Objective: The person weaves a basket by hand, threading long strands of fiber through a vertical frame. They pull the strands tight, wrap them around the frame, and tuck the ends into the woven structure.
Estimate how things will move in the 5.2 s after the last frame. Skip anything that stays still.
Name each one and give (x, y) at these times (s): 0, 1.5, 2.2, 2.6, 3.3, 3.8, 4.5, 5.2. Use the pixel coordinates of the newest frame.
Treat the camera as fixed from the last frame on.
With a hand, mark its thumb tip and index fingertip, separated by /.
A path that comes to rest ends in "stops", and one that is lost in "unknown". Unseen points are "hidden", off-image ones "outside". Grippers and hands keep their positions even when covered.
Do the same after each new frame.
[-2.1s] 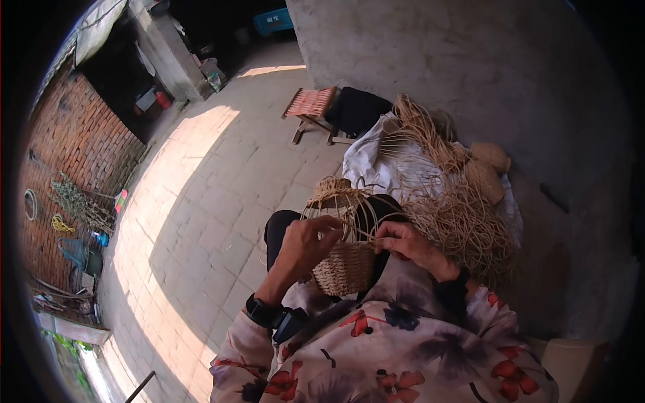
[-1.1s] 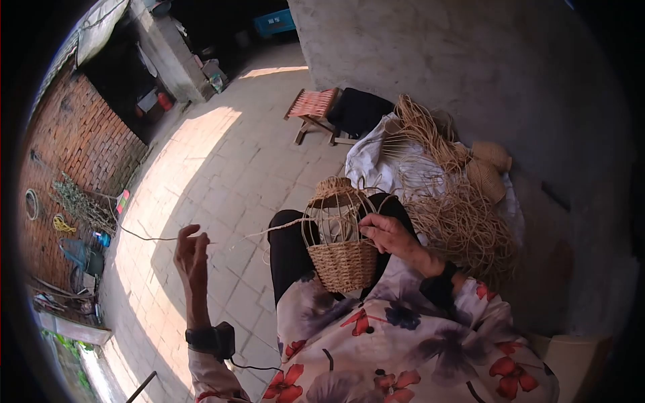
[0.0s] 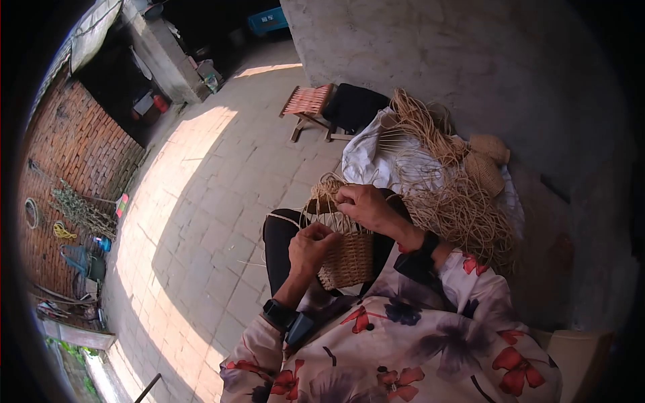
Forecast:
long straw fiber strand: (322, 212) (359, 213) (357, 207) (402, 222) (359, 237) (366, 230) (356, 223) (348, 215)
left hand: (337, 235)/(330, 237) (336, 240)/(337, 243) (335, 240)/(336, 243) (330, 240)/(331, 244) (328, 245)/(331, 248) (356, 238)/(361, 225) (329, 243)/(326, 245) (332, 240)/(322, 245)
right hand: (339, 209)/(342, 199) (356, 208)/(362, 197) (361, 208)/(365, 195) (487, 224)/(493, 221) (372, 238)/(375, 238) (374, 242)/(370, 233) (373, 217)/(363, 216) (351, 224)/(350, 212)

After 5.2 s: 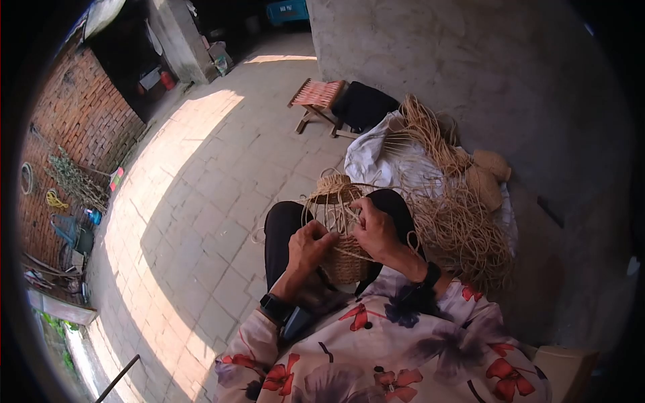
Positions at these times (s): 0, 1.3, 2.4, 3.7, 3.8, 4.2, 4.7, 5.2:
long straw fiber strand: (355, 212) (349, 203) (363, 208) (309, 127) (261, 115) (254, 219) (372, 231) (372, 225)
left hand: (336, 235)/(324, 239) (324, 233)/(325, 227) (347, 234)/(350, 225) (304, 126)/(304, 121) (253, 122)/(253, 116) (242, 198)/(240, 192) (360, 241)/(359, 233) (346, 237)/(347, 233)
right hand: (356, 221)/(358, 209) (353, 206)/(355, 197) (364, 210)/(366, 202) (376, 230)/(373, 225) (376, 232)/(374, 227) (373, 232)/(373, 226) (378, 222)/(384, 218) (378, 218)/(386, 216)

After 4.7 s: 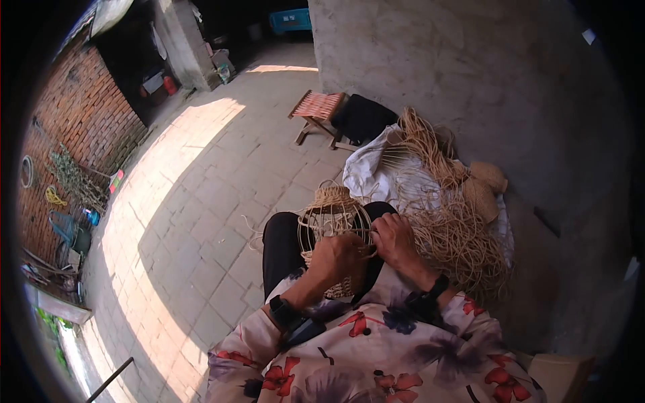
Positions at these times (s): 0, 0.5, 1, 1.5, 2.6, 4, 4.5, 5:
long straw fiber strand: (369, 242) (369, 237) (372, 230) (379, 232) (384, 237) (397, 241) (396, 244) (399, 250)
left hand: (357, 251)/(356, 244) (343, 248)/(345, 244) (343, 246)/(344, 243) (343, 246)/(346, 242) (347, 248)/(350, 248) (343, 246)/(346, 244) (346, 248)/(350, 244) (337, 243)/(343, 240)
right hand: (375, 233)/(380, 230) (375, 229)/(383, 228) (382, 230)/(388, 228) (391, 231)/(398, 225) (401, 240)/(407, 240) (452, 235)/(455, 226) (416, 248)/(420, 251) (473, 244)/(474, 240)

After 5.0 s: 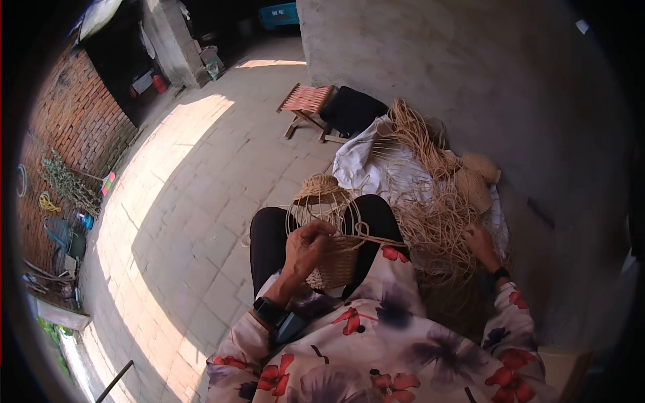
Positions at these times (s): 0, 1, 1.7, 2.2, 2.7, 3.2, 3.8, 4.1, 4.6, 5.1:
long straw fiber strand: (391, 242) (371, 231) (367, 226) (355, 184) (355, 192) (366, 195) (353, 184) (365, 224) (354, 215) (341, 198)
left hand: (325, 237)/(331, 233) (314, 241)/(317, 238) (338, 233)/(340, 227) (323, 239)/(323, 236) (322, 246)/(323, 236) (331, 239)/(336, 231) (310, 232)/(308, 228) (310, 233)/(309, 227) (335, 238)/(340, 226) (313, 230)/(312, 226)
right hand: (467, 235)/(467, 231) (388, 241)/(386, 246) (375, 219)/(362, 229) (333, 203)/(332, 204) (343, 232)/(341, 218) (372, 207)/(369, 205) (341, 214)/(342, 204) (380, 233)/(382, 224) (363, 208)/(366, 210) (345, 211)/(348, 202)

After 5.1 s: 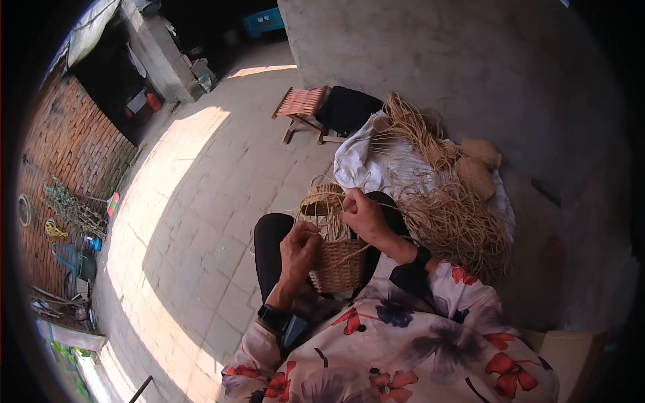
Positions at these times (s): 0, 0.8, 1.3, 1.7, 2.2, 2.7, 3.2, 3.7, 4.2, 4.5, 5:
partly woven straw basket: (333, 243) (326, 245) (324, 245) (323, 243) (323, 245) (323, 241) stops
long straw fiber strand: (341, 199) (339, 195) (340, 169) (157, 265) (231, 247) (267, 235) (267, 235) (371, 225) (390, 216) (355, 222) (385, 217)
left hand: (315, 234)/(314, 230) (318, 194)/(317, 191) (320, 172)/(317, 165) (140, 242)/(141, 247) (279, 237)/(278, 230) (335, 250)/(333, 241) (345, 252)/(334, 239) stops
right hand: (345, 212)/(347, 203) (352, 235)/(358, 231) (349, 236)/(356, 233) (354, 236)/(359, 234) (356, 233)/(363, 229) (359, 230)/(363, 226) (354, 231)/(358, 219) (390, 218)/(389, 200) (462, 225)/(465, 224) (359, 223)/(362, 218) (414, 214)/(415, 206)

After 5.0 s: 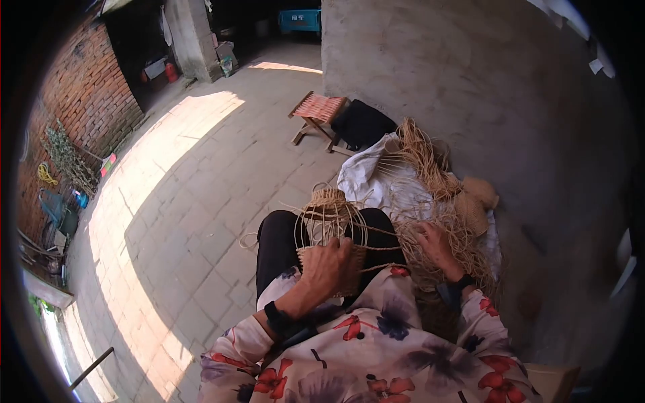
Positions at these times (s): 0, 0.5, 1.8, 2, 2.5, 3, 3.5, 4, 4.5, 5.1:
long straw fiber strand: (388, 234) (387, 256) (382, 194) (367, 187) (357, 232) (358, 223) (364, 226) (371, 216) (354, 209) (367, 233)
left hand: (354, 259)/(344, 250) (348, 253)/(345, 242) (336, 250)/(340, 242) (329, 252)/(331, 244) (322, 249)/(326, 238) (336, 245)/(338, 243) (325, 238)/(325, 236) (350, 247)/(355, 239) (325, 238)/(326, 232) (360, 253)/(364, 239)
right hand: (416, 236)/(418, 229) (449, 269)/(456, 267) (360, 213)/(355, 213) (342, 225)/(340, 223) (368, 245)/(367, 233) (362, 223)/(362, 219) (370, 237)/(372, 227) (383, 218)/(382, 219) (356, 221)/(360, 213) (372, 242)/(373, 235)

